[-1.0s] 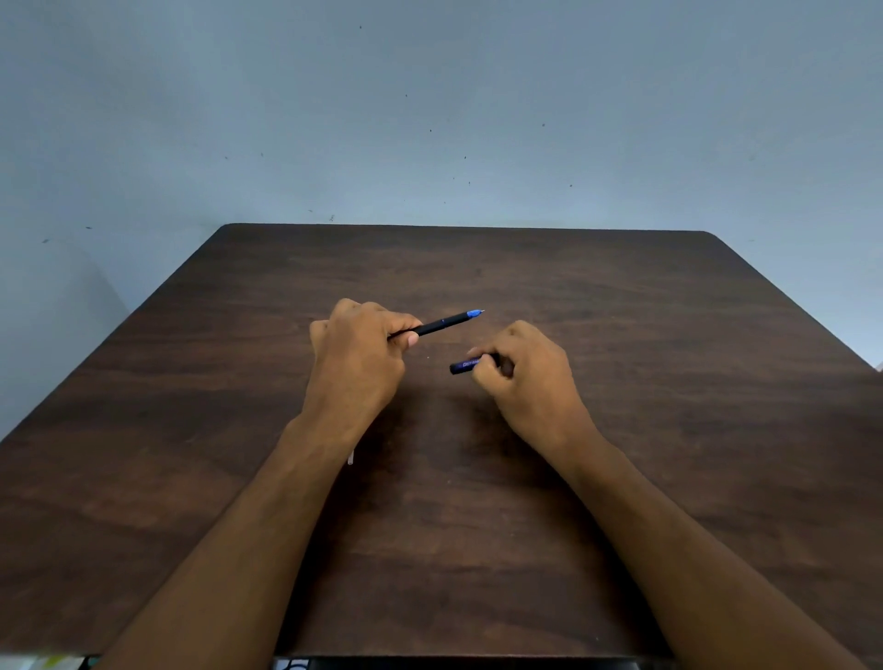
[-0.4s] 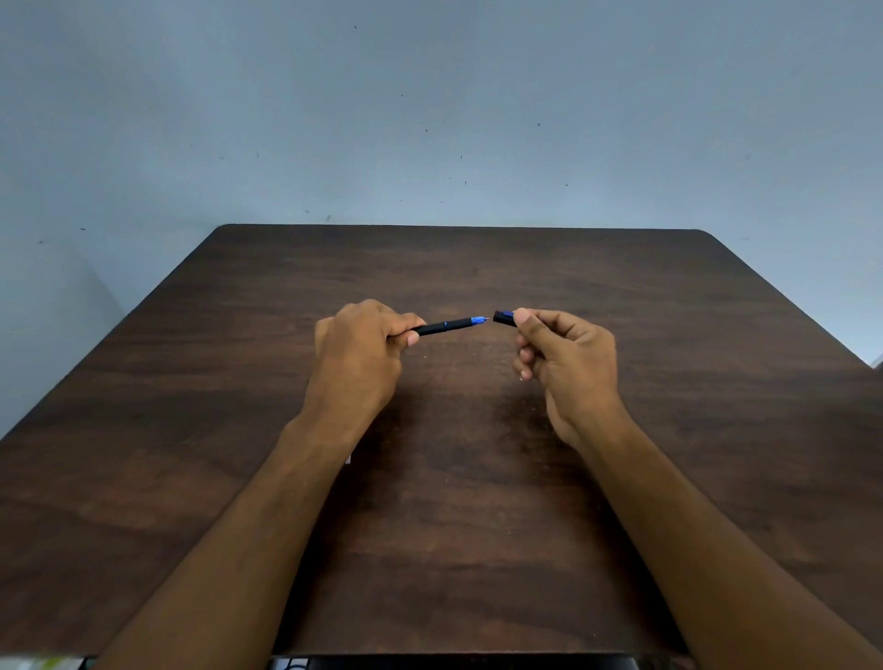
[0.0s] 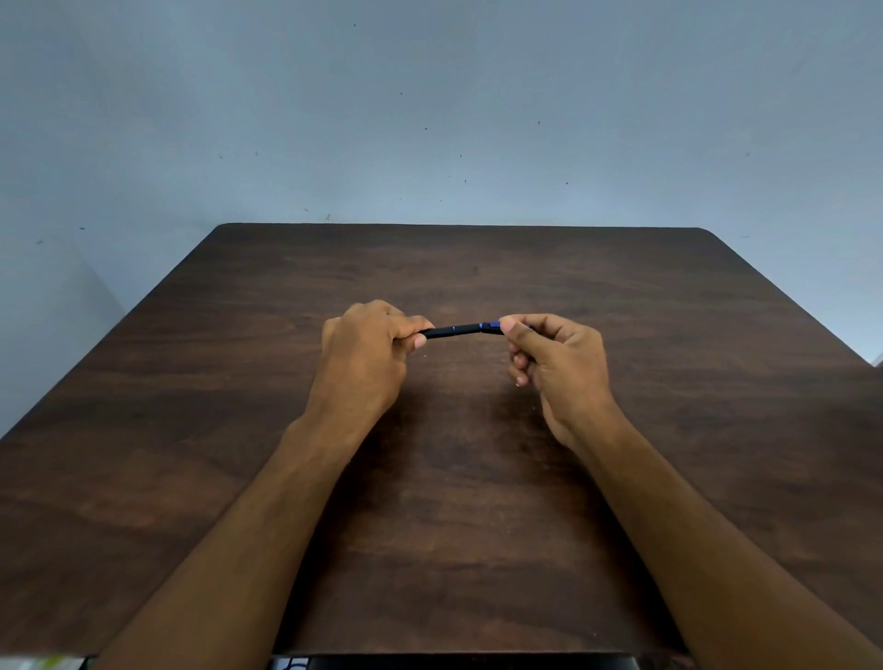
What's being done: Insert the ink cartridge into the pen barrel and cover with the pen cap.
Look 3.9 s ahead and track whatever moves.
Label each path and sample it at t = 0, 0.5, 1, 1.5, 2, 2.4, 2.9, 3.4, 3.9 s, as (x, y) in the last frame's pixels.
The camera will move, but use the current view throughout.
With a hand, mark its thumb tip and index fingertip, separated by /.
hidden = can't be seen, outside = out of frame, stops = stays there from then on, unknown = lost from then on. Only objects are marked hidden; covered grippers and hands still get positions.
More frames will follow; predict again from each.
black pen barrel with blue tip: (428, 333) (437, 333) (443, 336) (451, 333) (478, 378) (465, 364) (556, 332) (568, 393) (544, 385)
black pen cap with blue clip: (501, 327) (490, 335) (496, 337) (503, 322) (509, 319) (455, 301) (538, 276) (537, 348) (530, 360)
left hand: (418, 327)/(433, 315) (428, 332)/(440, 319) (429, 334)/(445, 325) (445, 337)/(452, 319) (489, 351)/(485, 344) (467, 334)/(462, 338) (469, 344)/(468, 360) (488, 359)/(489, 350) (494, 362)/(492, 356)
right hand: (506, 324)/(502, 326) (490, 326)/(483, 332) (490, 331)/(485, 331) (497, 323)/(493, 317) (513, 311)/(504, 304) (462, 353)/(472, 352) (548, 309)/(552, 327) (553, 370)/(564, 384) (540, 379)/(552, 383)

